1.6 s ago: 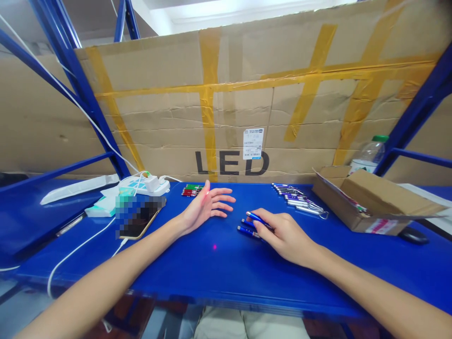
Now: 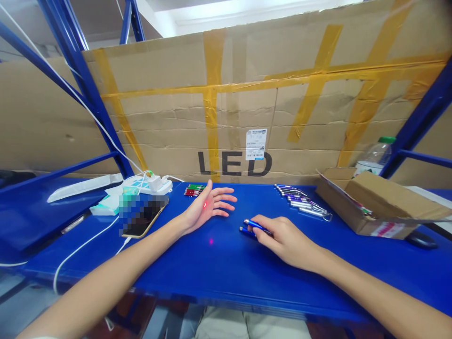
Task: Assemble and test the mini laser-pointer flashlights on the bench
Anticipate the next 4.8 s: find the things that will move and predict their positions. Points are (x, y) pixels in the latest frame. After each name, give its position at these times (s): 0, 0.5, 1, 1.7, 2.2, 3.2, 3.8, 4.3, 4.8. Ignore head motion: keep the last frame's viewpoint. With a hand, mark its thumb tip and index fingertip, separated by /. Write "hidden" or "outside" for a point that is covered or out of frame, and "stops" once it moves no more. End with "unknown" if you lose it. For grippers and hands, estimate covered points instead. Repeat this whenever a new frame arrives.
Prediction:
blue laser pointer: (257, 227) (265, 216) (261, 219) (254, 232) (254, 237) (251, 240) (272, 222) hidden hidden
bunch of blue laser pointers: (249, 232) (249, 232) (249, 232) (249, 232) (248, 226) (249, 234) (271, 217) (308, 216) (305, 214)
left hand: (213, 178)/(235, 191) (212, 178)/(235, 192) (212, 177)/(235, 191) (212, 178)/(235, 192) (214, 179)/(235, 193) (219, 181)/(237, 195) (233, 199)/(239, 208) stops
right hand: (252, 227)/(254, 236) (257, 216)/(259, 225) (254, 222)/(259, 231) (253, 234)/(250, 235) (253, 241)/(256, 237) (249, 241)/(247, 233) (275, 223)/(277, 221) (319, 221)/(312, 217) unknown

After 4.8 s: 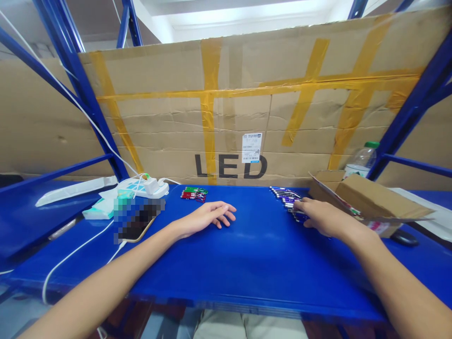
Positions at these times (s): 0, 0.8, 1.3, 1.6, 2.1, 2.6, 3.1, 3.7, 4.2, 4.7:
bunch of red laser pointers: (191, 196) (191, 196) (200, 196) (198, 196) (197, 196) (218, 208) (238, 229) stops
left hand: (231, 204)/(237, 212) (229, 203)/(234, 210) (198, 197)/(202, 192) (189, 197)/(195, 192) (189, 196)/(194, 194) (217, 212)/(220, 206) (238, 236)/(242, 226) (238, 234)/(241, 225) (232, 233)/(237, 222) (233, 231)/(234, 223)

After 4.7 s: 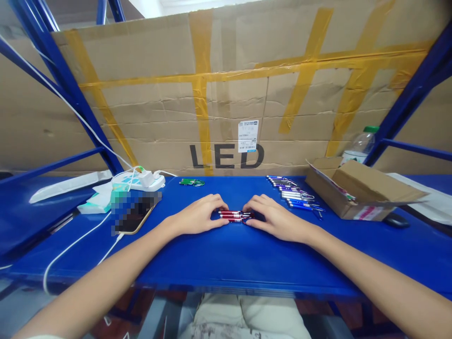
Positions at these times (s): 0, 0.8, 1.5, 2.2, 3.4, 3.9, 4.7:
red laser pointer: hidden (239, 221) (239, 222) (238, 220) (241, 227) (255, 191) (255, 206)
left hand: (230, 220)/(230, 213) (228, 222)/(228, 213) (228, 221)/(227, 214) (226, 217)/(224, 215) (222, 202)/(222, 204) (222, 191)/(223, 195) (206, 172)/(223, 181)
right hand: (246, 221)/(242, 216) (245, 221)/(240, 216) (246, 221)/(250, 220) (244, 221)/(240, 216) (243, 225)/(241, 227) (257, 195)/(248, 191) (248, 207)/(248, 212)

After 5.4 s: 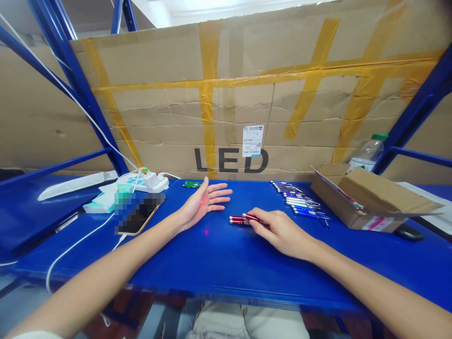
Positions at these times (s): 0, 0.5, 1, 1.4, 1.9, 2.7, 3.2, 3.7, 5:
red laser pointer: (254, 218) (255, 217) (259, 211) (259, 212) (261, 210) (263, 208) (256, 218) (256, 220) (260, 212)
right hand: (249, 219)/(248, 224) (251, 218)/(248, 222) (253, 213)/(250, 217) (253, 213)/(249, 216) (254, 210)/(253, 216) (257, 209)/(255, 215) (251, 220)/(251, 227) (251, 222)/(250, 229) (254, 213)/(254, 220)

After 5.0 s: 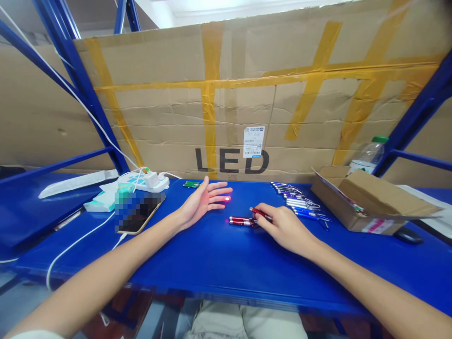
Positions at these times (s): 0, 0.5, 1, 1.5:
red laser pointer: (261, 213) (255, 226) (262, 209) (262, 210)
right hand: (255, 214)/(254, 221) (249, 227)/(247, 233) (256, 211)/(254, 217) (255, 210)/(252, 215)

